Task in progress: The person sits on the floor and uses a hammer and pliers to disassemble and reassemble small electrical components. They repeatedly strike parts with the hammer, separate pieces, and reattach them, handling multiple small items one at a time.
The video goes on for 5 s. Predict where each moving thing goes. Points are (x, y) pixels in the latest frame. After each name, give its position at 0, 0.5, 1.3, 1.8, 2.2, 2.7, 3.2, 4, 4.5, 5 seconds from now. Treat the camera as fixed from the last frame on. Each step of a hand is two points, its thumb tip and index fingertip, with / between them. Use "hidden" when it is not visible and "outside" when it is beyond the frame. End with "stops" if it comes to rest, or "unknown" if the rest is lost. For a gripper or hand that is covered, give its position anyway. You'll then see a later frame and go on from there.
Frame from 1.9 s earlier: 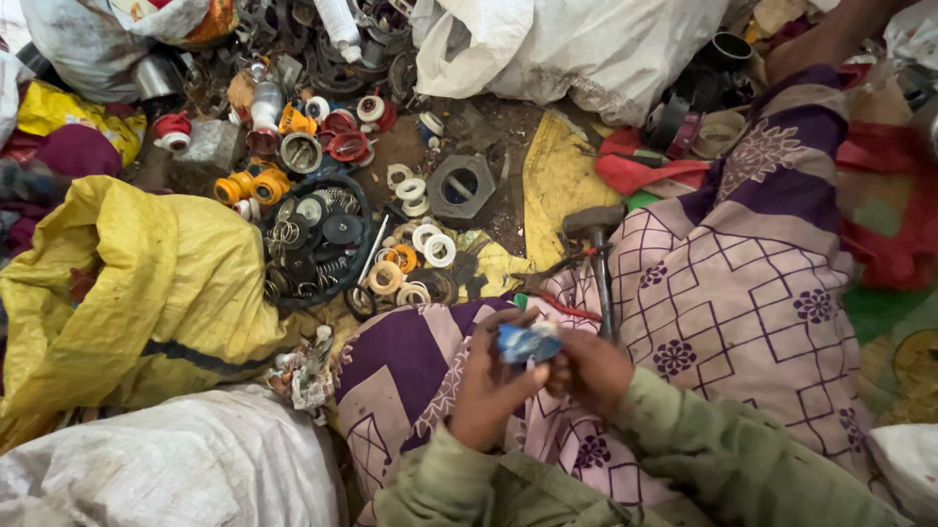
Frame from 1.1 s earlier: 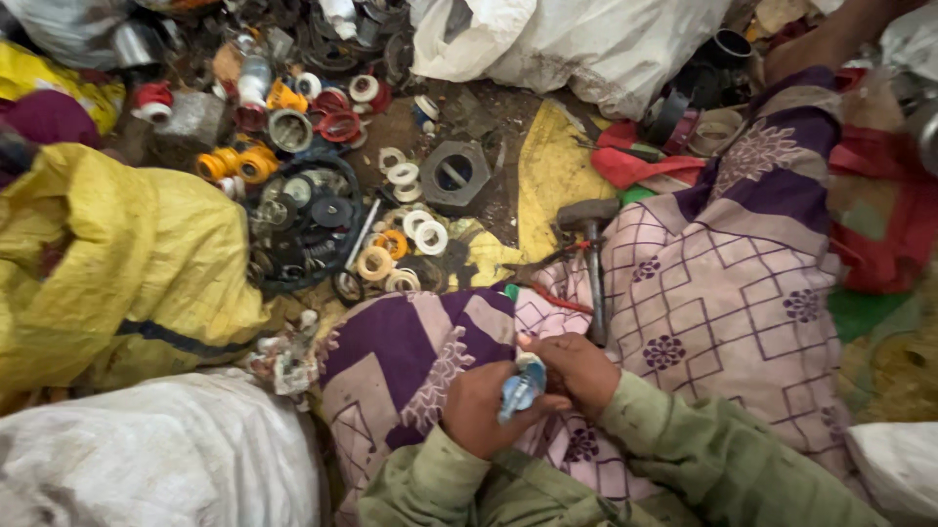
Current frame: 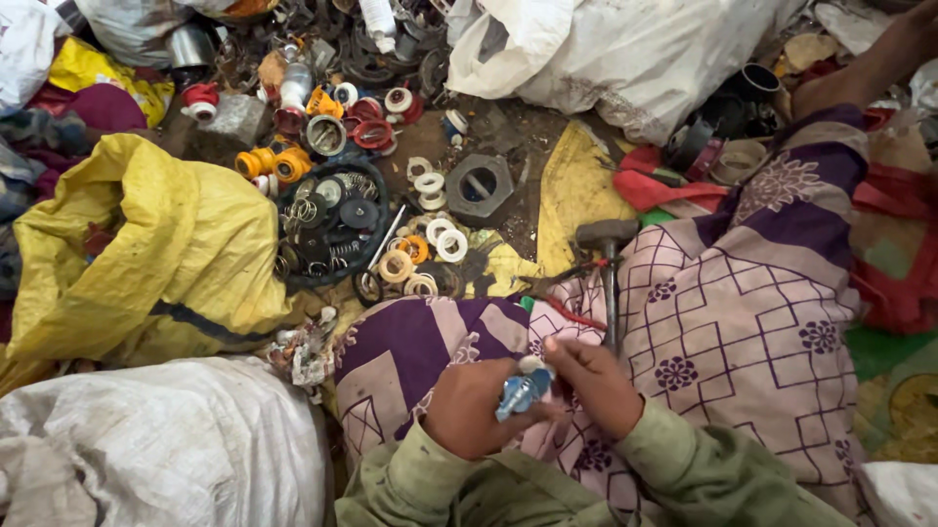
left hand: (562, 421)/(520, 389) (555, 394)/(521, 374) (551, 398)/(520, 378) (532, 378)/(502, 369) (529, 376)/(505, 366) (546, 390)/(517, 360) (545, 411)/(520, 385) (552, 418)/(527, 381) (554, 428)/(524, 382) (532, 404)/(500, 380)
right hand: (552, 344)/(546, 372) (549, 357)/(536, 348) (547, 352)/(543, 370) (549, 355)/(548, 340) (543, 361)/(543, 349) (546, 361)/(542, 351) (532, 396)/(524, 349) (539, 396)/(535, 352) (544, 401)/(531, 360) (538, 389)/(532, 363)

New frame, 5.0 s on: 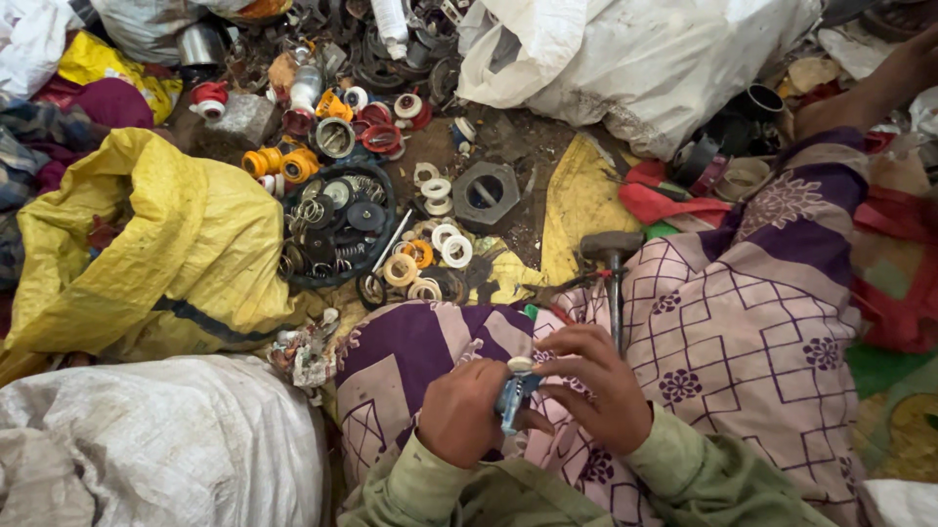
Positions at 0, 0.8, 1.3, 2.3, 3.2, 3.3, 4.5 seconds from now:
blue plastic valve component: (516, 394) (506, 383) (513, 370) (497, 204) (675, 256) (667, 256) (656, 273)
red-handled pliers: (554, 306) (554, 306) (554, 306) hidden (553, 315) (547, 309) (587, 345)
left hand: (536, 409)/(504, 384) (533, 400)/(523, 382) (531, 375)/(541, 375) (513, 218)/(493, 207) (546, 269)/(547, 275) (528, 274)/(527, 271) (581, 402)/(597, 370)
right hand: (542, 394)/(537, 368) (552, 390)/(546, 363) (563, 373)/(556, 360) (601, 304)/(631, 274) (731, 238)/(670, 236) (722, 240)/(665, 235) (711, 261)/(661, 243)

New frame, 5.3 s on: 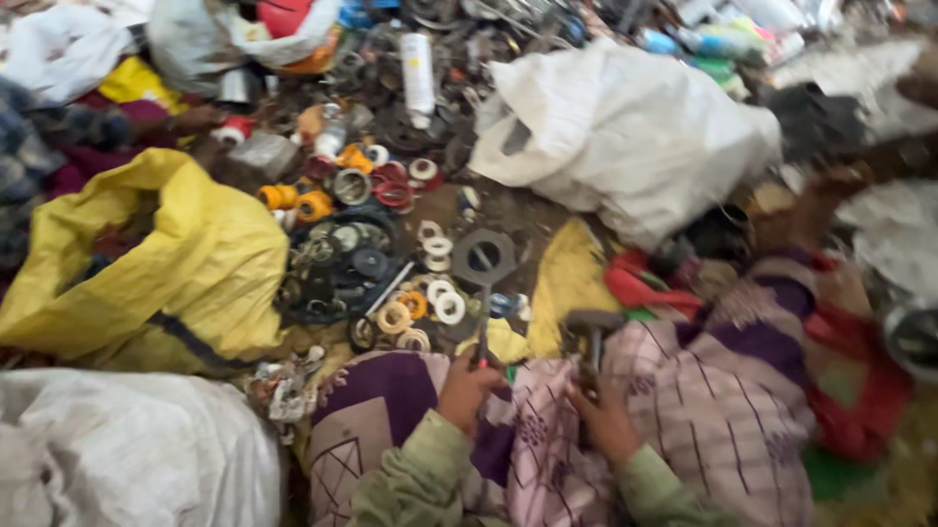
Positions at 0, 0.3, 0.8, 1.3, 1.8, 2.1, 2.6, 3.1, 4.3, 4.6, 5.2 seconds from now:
blue plastic valve component: (504, 305) (504, 305) (504, 305) (468, 242) (462, 244) (456, 242) (469, 246) (469, 249) (423, 221) (405, 241) (425, 225)
metal hammer: (594, 351) (591, 350) (593, 361) (585, 347) (511, 268) (518, 283) (528, 262) (518, 246) (559, 364) (514, 326) (514, 326)
red-handled pliers: (482, 334) (443, 277) (484, 292) (481, 284) (483, 283) (482, 278) (487, 285) (485, 284) (444, 277) (411, 302) (442, 290)
left hand: (501, 380)/(496, 365) (461, 314)/(459, 300) (487, 316)/(488, 310) (500, 312)/(485, 303) (498, 311)/(484, 299) (498, 307)/(489, 299) (503, 314)/(488, 310) (497, 314)/(484, 307) (458, 300)/(448, 294) (429, 326)/(422, 322) (453, 310)/(449, 301)
right hand: (572, 390)/(577, 367) (578, 400)/(587, 370) (578, 399)/(599, 367) (567, 386)/(581, 364) (503, 310)/(515, 267) (508, 331)/(527, 292) (518, 305)/(539, 270) (510, 299)/(531, 261) (577, 413)/(584, 383) (472, 354)/(469, 327) (464, 365)/(466, 357)

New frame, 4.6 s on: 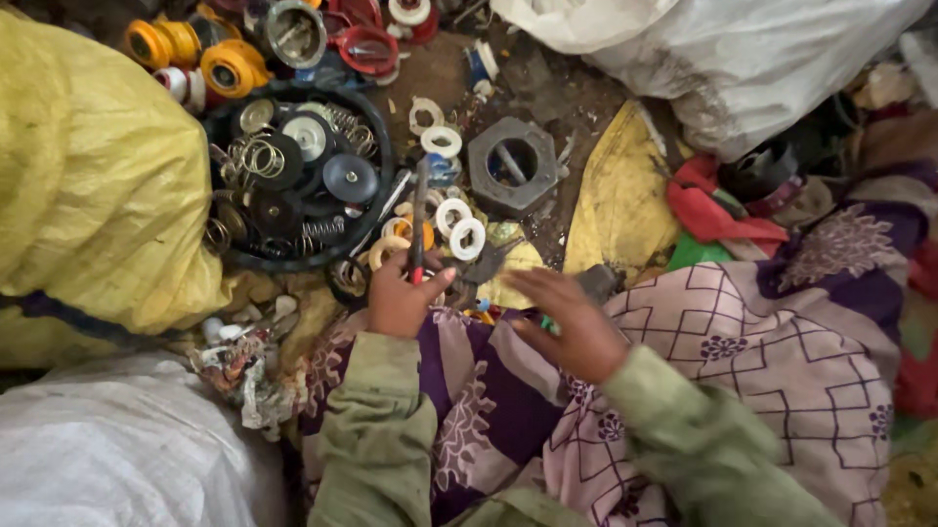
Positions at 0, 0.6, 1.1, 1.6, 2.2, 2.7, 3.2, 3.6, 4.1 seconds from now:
blue plastic valve component: (440, 170) (490, 147) (486, 150) (480, 162) hidden hidden hidden hidden hidden
red-handled pliers: (418, 234) (462, 213) (457, 207) (453, 209) (439, 206) (450, 203) (454, 209) (446, 209) (435, 209)
small white plastic cap: hidden hidden (602, 181) (599, 224) (345, 207) hidden hidden hidden hidden
off-white plastic plug: hidden hidden hidden hidden hidden hidden hidden (408, 202) (360, 108)
left hand: (450, 274)/(437, 265) (488, 254)/(478, 237) (483, 255)/(474, 239) (484, 242)/(471, 224) (470, 240)/(459, 235) (483, 241)/(471, 235) (473, 244)/(466, 232) (469, 247)/(467, 235) (468, 237)/(458, 236)
right hand: (525, 328)/(519, 287) (490, 314)/(491, 302) (590, 186)/(597, 166) (612, 230)/(620, 227) (456, 195)/(457, 193) (573, 174)/(585, 159) (493, 156)/(493, 154) (407, 202)/(422, 197) (382, 107)/(403, 96)

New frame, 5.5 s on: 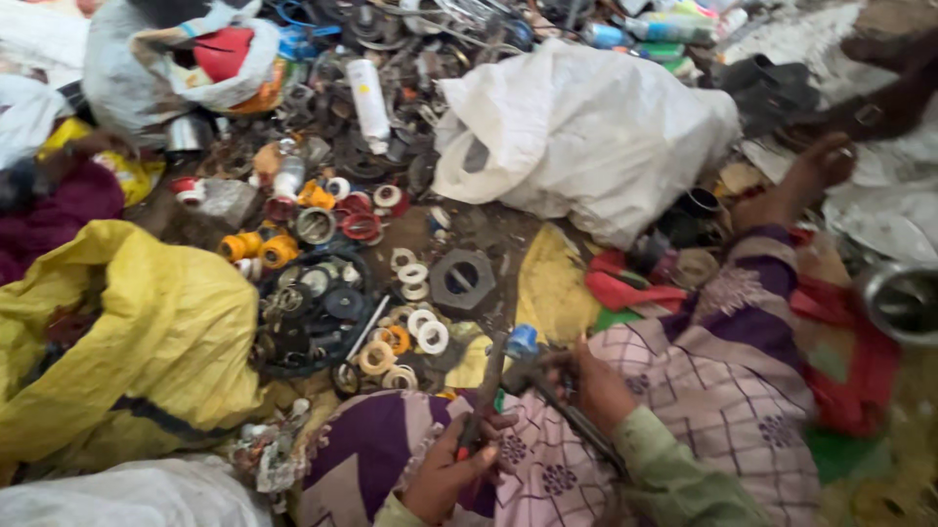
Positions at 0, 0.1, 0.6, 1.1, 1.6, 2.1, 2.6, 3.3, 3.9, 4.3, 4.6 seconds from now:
blue plastic valve component: (522, 343) (541, 359) (597, 355) (593, 360) (525, 397) (506, 407) (318, 399) hidden hidden hidden hidden
red-handled pliers: (484, 401) (503, 408) (481, 416) (476, 400) (474, 411) (474, 411) (474, 411) (474, 411) (474, 411) (483, 406) (481, 402)
left hand: (489, 453)/(492, 438) (514, 456)/(515, 439) (482, 424)/(479, 417) (490, 414)/(467, 409) (502, 382)/(521, 375) (488, 381)/(513, 373) (278, 395)/(290, 391) outside (467, 437)/(457, 425) (476, 427)/(478, 419) (479, 420)/(474, 420)
right hand: (583, 339)/(551, 362) (583, 338)/(547, 361) (603, 333)/(593, 347) (604, 335)/(587, 350) (547, 378)/(526, 379) (603, 347)/(561, 350) (610, 325)/(576, 340) (590, 330)/(570, 341) (606, 340)/(579, 357) (598, 341)/(575, 357) (592, 350)/(572, 364)

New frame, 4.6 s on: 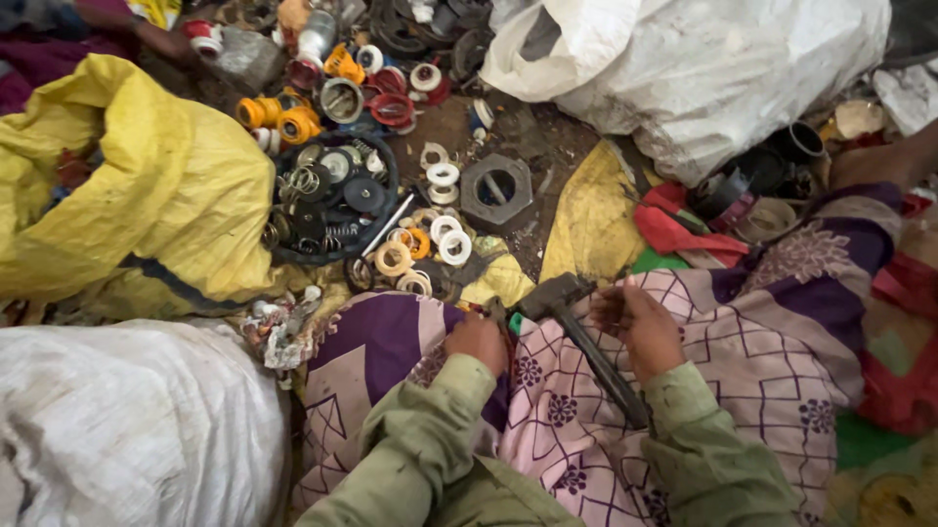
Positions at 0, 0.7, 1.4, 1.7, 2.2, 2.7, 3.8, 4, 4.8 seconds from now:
red-handled pliers: (498, 319) (493, 311) (362, 261) (369, 301) hidden hidden hidden hidden hidden
left hand: (493, 337)/(488, 334) (486, 311)/(473, 306) (348, 299)/(341, 279) (353, 350)/(349, 329) (514, 304)/(513, 302) (521, 317)/(516, 318) (468, 174)/(480, 182) stops
right hand: (634, 288)/(606, 299) (619, 294)/(595, 309) (536, 381)/(525, 355) (504, 369)/(497, 344) (620, 305)/(616, 299) (581, 326)/(590, 312) (542, 190)/(546, 157) (543, 12)/outside (618, 18)/(650, 10)

